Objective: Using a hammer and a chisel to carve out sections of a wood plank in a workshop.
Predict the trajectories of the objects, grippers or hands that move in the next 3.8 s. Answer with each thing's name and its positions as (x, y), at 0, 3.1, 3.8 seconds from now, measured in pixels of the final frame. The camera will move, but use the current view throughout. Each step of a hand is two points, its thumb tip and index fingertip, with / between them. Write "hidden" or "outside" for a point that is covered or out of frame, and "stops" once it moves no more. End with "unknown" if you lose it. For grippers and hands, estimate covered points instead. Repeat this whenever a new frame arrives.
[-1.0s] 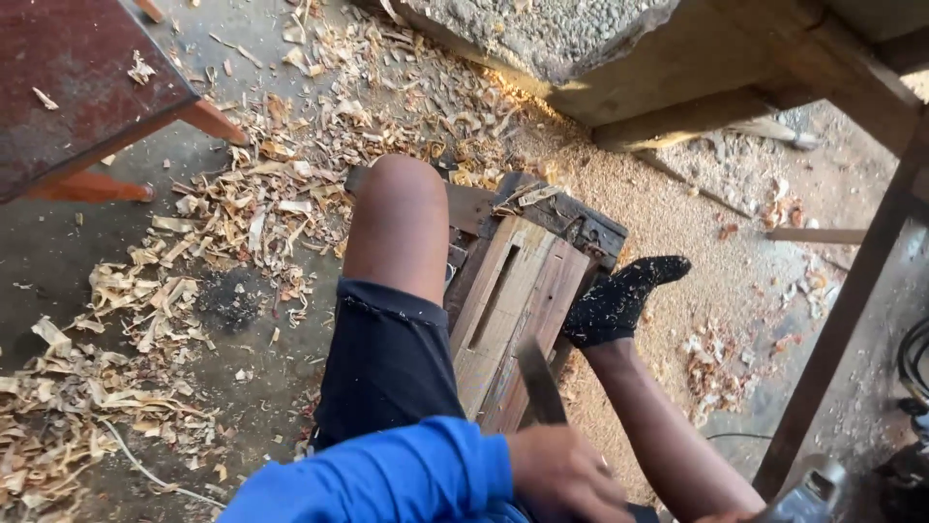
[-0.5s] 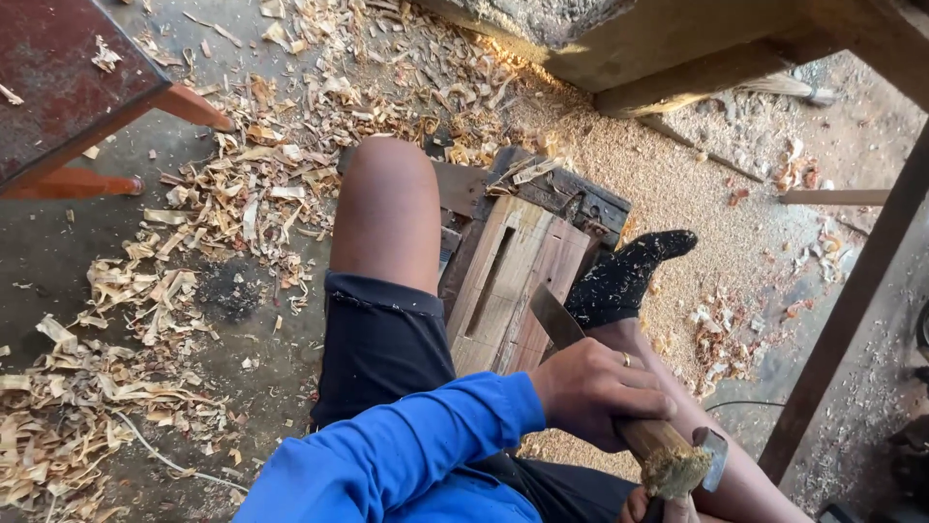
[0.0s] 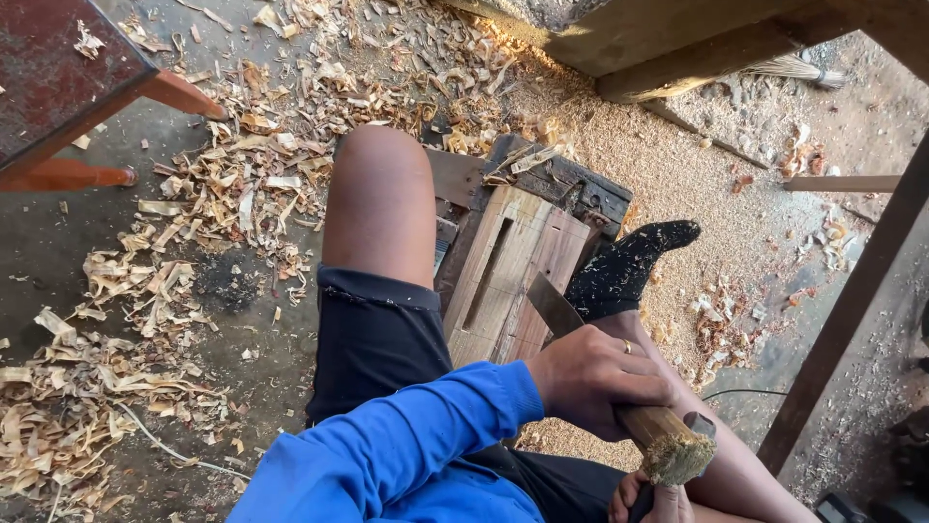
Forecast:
wooden-handled chisel: (617, 384) (624, 342) (642, 359)
claw hammer: (660, 487) hidden (668, 463)
left hand: (638, 427)/(663, 397) (651, 389)/(663, 354) (667, 418)/(698, 374)

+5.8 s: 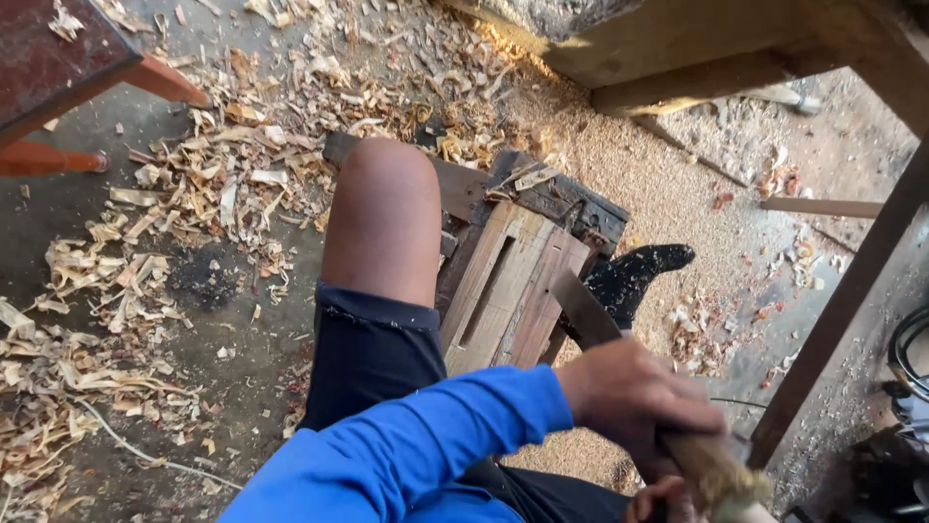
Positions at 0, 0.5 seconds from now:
wooden-handled chisel: (656, 410) (650, 380)
left hand: (676, 474)/(715, 443) (680, 416)/(709, 388)

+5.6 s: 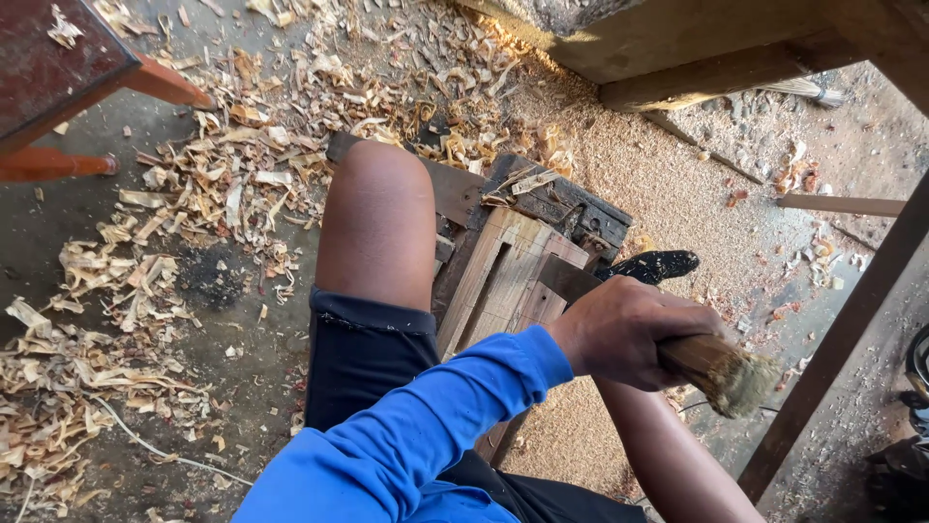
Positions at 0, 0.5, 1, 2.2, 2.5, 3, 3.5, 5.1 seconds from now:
wooden-handled chisel: (656, 341) (626, 281) (626, 282) (620, 461) (625, 466) (620, 465) (612, 457) hidden
claw hammer: hidden (680, 463) (578, 464) (593, 475) (591, 473) (591, 471) (589, 468) hidden
left hand: (694, 377)/(712, 339) (664, 302)/(669, 274) (674, 300)/(676, 229) (639, 505)/(620, 460) (641, 510)/(625, 466) (640, 506)/(622, 465) (638, 487)/(624, 458) unknown

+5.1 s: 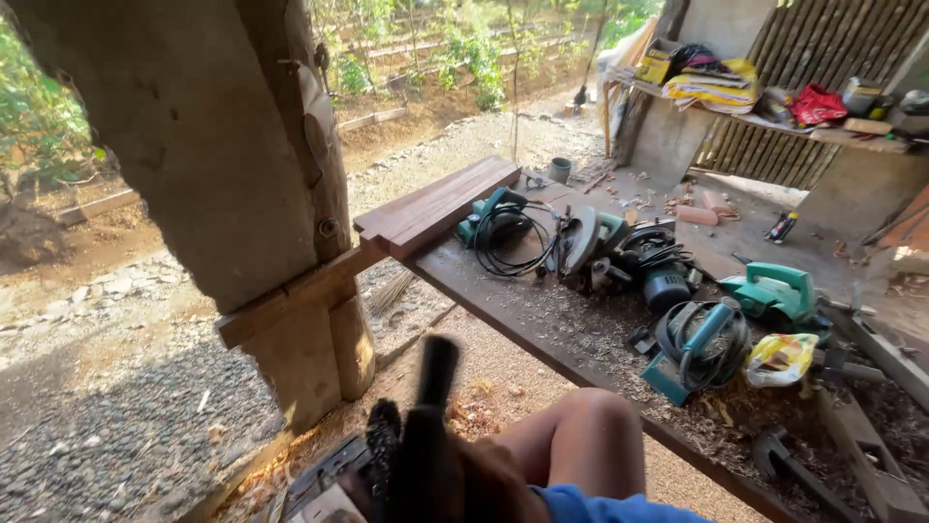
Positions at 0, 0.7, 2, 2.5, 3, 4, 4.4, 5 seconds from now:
claw hammer: hidden hidden outside outside outside (470, 404) outside outside

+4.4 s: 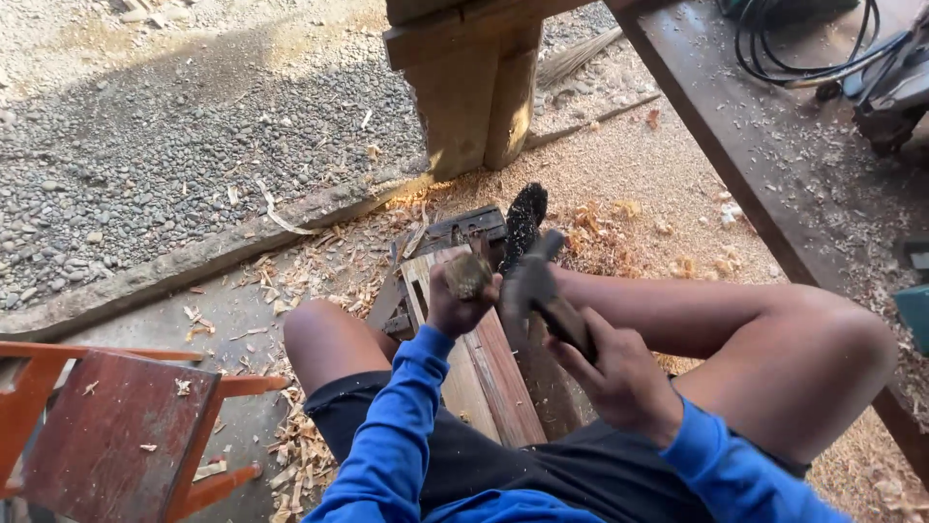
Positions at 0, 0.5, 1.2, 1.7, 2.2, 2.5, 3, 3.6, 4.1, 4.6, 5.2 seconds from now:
wooden-handled chisel: (464, 280) (417, 271) (430, 281) (432, 280) (449, 263) (440, 277) (447, 279) (441, 286) (443, 276) (434, 254) (424, 230)
claw hammer: (559, 317) (608, 344) (591, 342) (589, 342) (587, 343) (585, 340) (581, 338) (582, 338) (580, 299) (504, 279) (542, 318)
left hand: (487, 270)/(479, 264) (449, 261)/(439, 257) (461, 274)/(447, 272) (464, 275)/(451, 273) (490, 262)/(477, 259) (485, 274)/(472, 268) (490, 274)/(478, 271) (477, 281)/(465, 275) (479, 275)/(467, 267) (486, 277)/(475, 251) (441, 226)/(442, 220)
right hand: (552, 345)/(570, 337) (598, 348)/(595, 371) (579, 347)/(578, 366) (577, 346)/(578, 370) (576, 347)/(577, 369) (575, 346)/(576, 371) (572, 345)/(575, 370) (571, 345)/(576, 373) (570, 312)/(570, 321) (498, 300)/(529, 286) (526, 347)/(539, 348)

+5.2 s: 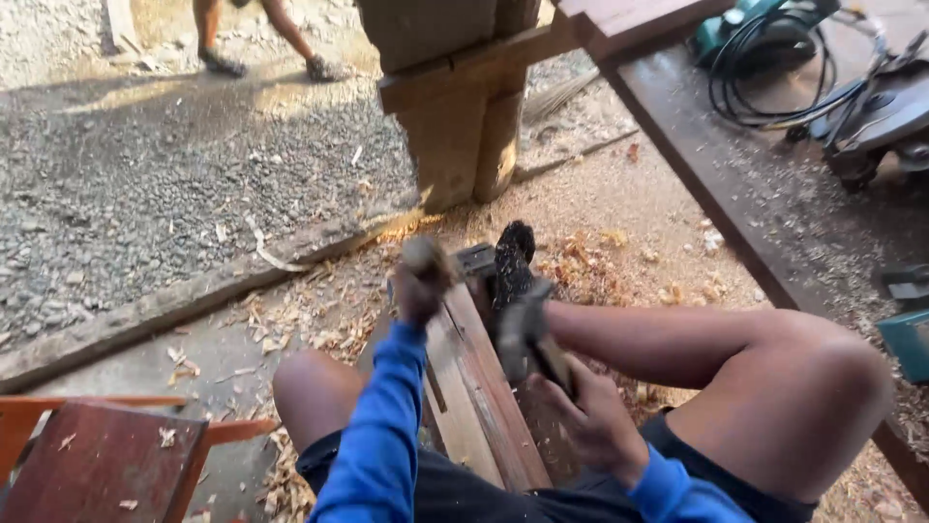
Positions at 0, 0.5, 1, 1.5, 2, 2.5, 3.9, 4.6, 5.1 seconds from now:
wooden-handled chisel: (422, 266) (416, 310) (425, 312) (429, 301) (437, 301) hidden (420, 318) (422, 311) (423, 308)
claw hammer: (544, 356) (584, 380) (577, 377) (573, 377) (562, 343) (475, 306) (580, 395) stops
left hand: (439, 262)/(440, 256) (449, 302)/(437, 299) (464, 303)/(453, 303) (462, 296)/(450, 294) (474, 299)/(463, 294) (477, 300)/(464, 283) (451, 311)/(443, 308) (456, 306)/(447, 304) (458, 304)/(449, 300)
right hand: (530, 386)/(542, 385) (577, 389)/(576, 414) (565, 385)/(567, 412) (564, 383)/(564, 408) (552, 358)/(553, 374) (488, 328)/(503, 306) (568, 408)/(566, 418) stops

